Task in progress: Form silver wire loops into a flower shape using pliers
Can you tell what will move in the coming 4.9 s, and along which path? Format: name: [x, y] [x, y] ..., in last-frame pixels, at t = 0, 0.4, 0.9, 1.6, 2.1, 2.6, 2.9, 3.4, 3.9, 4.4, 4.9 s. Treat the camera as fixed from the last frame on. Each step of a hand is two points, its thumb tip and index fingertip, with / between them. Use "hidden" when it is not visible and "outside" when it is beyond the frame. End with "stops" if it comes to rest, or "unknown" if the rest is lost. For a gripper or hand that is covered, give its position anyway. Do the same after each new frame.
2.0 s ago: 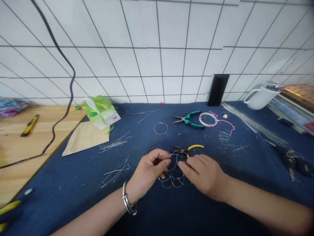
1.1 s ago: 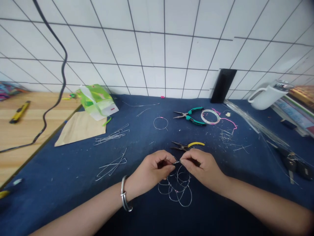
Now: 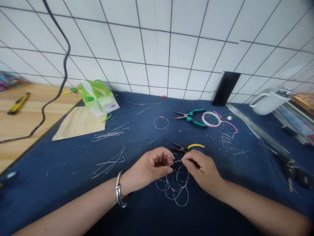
silver wire loop flower: [175, 179] [175, 176] [175, 174] [178, 166] [182, 161] [183, 157] [183, 156] [182, 158] [182, 161] [182, 162] [182, 163]
left hand: [172, 169]/[174, 162] [168, 163]/[172, 157] [167, 162]/[173, 156] [167, 158]/[171, 153] [165, 157]/[171, 154] [170, 162]/[172, 157] [171, 160]/[172, 156] [172, 160]/[172, 157] [171, 159]/[173, 158] [168, 153]/[173, 157] [167, 152]/[173, 156]
right hand: [186, 161]/[184, 165] [187, 159]/[185, 162] [187, 158]/[185, 160] [191, 152]/[189, 154] [194, 148]/[192, 151] [194, 146]/[193, 150] [195, 145]/[193, 149] [193, 146]/[193, 150] stops

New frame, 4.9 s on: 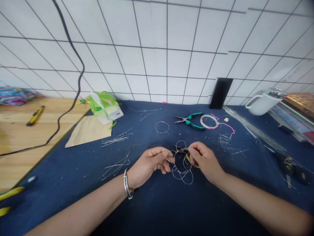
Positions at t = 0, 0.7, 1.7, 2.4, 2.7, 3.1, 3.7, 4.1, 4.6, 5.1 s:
silver wire loop flower: [182, 163] [181, 163] [181, 156] [181, 161] [180, 163] [180, 167] [176, 177] [176, 177] [177, 179] [177, 180]
left hand: [168, 152]/[173, 156] [168, 154]/[173, 152] [176, 167]/[180, 155] [178, 170]/[182, 157] [177, 163]/[181, 160] [175, 162]/[181, 161] [170, 154]/[176, 159] [171, 154]/[175, 160] [172, 157]/[174, 154] [171, 158]/[174, 158]
right hand: [191, 149]/[190, 152] [191, 149]/[190, 153] [193, 145]/[191, 149] [195, 150]/[192, 153] [194, 150]/[192, 154] [193, 152]/[191, 156] [185, 161]/[184, 164] [186, 162]/[184, 165] stops

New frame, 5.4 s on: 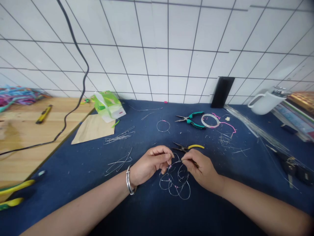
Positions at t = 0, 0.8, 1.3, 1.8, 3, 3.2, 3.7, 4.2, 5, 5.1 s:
silver wire loop flower: [177, 176] [175, 178] [176, 177] [178, 171] [179, 169] [179, 170] [178, 174] stops
left hand: [171, 156]/[173, 157] [171, 155]/[173, 156] [170, 156]/[173, 157] [170, 155]/[173, 155] [170, 157]/[173, 156] [171, 157]/[173, 157] [174, 164]/[173, 160] [174, 168]/[180, 160] [173, 163]/[177, 161] [173, 162]/[177, 161]
right hand: [186, 162]/[184, 164] [186, 162]/[183, 164] [186, 161]/[183, 163] [187, 157]/[186, 159] [189, 154]/[187, 156] [189, 155]/[187, 157] [187, 159]/[185, 159] stops

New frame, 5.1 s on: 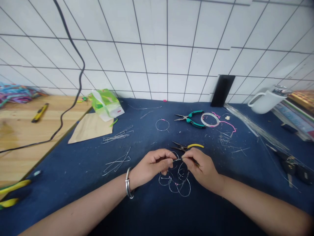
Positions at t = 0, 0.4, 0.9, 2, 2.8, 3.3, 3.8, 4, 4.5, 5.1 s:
left hand: [172, 162]/[176, 160] [172, 161]/[172, 159] [171, 159]/[169, 159] [172, 159]/[170, 159] [173, 164]/[172, 164] [169, 161]/[170, 165] [169, 161]/[170, 164] [170, 161]/[170, 165] [171, 162]/[171, 165] [172, 157]/[172, 160]
right hand: [186, 160]/[184, 161] [185, 161]/[183, 161] [189, 153]/[187, 155] [187, 157]/[185, 156] [190, 158]/[187, 160] [185, 167]/[182, 165] [184, 169]/[181, 166] [186, 166]/[182, 164] [187, 157]/[187, 159] [187, 157]/[186, 159]

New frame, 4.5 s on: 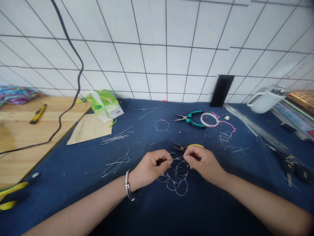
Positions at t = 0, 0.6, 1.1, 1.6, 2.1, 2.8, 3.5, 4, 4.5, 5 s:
left hand: [171, 163]/[171, 165] [172, 157]/[172, 160] [171, 155]/[171, 160] [171, 155]/[173, 154] [169, 155]/[172, 153] [170, 156]/[171, 155] [174, 167]/[178, 167] [172, 159]/[176, 155] [173, 161]/[176, 159] [174, 164]/[178, 163]
right hand: [187, 157]/[187, 160] [187, 157]/[186, 160] [185, 158]/[184, 161] [184, 159]/[182, 161] [185, 159]/[184, 162] [187, 157]/[187, 160] [187, 156]/[187, 157] [187, 154]/[185, 155] stops

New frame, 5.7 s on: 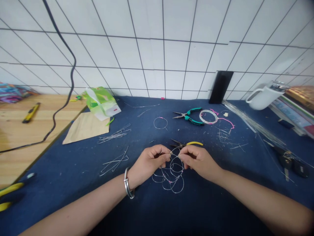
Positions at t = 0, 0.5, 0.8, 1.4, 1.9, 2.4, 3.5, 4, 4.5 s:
silver wire loop flower: [170, 171] [172, 173] [172, 173] [170, 174] [173, 178] [171, 179] [171, 178] [172, 175] [172, 172]
left hand: [171, 156]/[172, 156] [172, 158]/[173, 160] [172, 158]/[173, 160] [171, 157]/[172, 159] [171, 154]/[175, 159] [170, 153]/[173, 159] [170, 153]/[172, 159] [169, 152]/[172, 158] [167, 150]/[172, 156]

